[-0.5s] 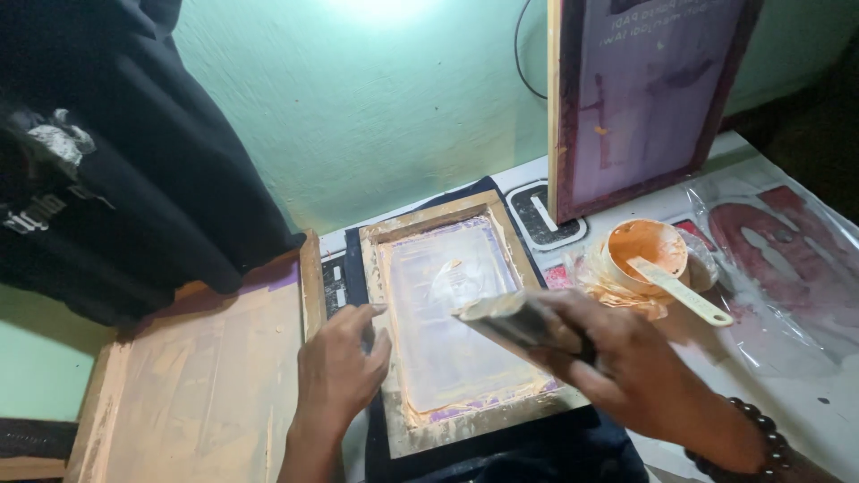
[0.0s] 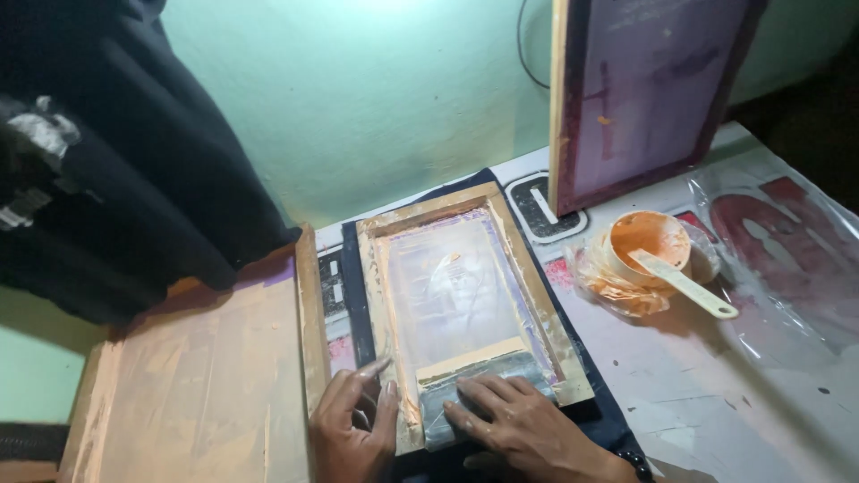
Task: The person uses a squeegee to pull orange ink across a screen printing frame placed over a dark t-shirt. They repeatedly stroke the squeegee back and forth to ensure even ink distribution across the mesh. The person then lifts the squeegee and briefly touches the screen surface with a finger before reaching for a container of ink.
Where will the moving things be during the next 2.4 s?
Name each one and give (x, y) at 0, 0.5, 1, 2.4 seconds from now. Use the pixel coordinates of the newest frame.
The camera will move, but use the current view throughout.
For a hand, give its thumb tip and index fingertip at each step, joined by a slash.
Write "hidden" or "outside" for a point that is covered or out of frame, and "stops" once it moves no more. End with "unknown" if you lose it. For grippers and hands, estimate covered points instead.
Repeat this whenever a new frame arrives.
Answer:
squeegee with metal handle: (476, 385) (496, 382) stops
tub of orange ink: (646, 250) (646, 250) (648, 247) (757, 407)
white plastic spatula: (683, 283) (683, 283) (703, 263) (844, 468)
left hand: (391, 387)/(390, 359) (530, 379)/(532, 337) (653, 304)/(587, 203) (751, 438)/(675, 348)
right hand: (477, 434)/(445, 403) (654, 326)/(713, 266) (685, 277)/(690, 253) outside/(795, 438)

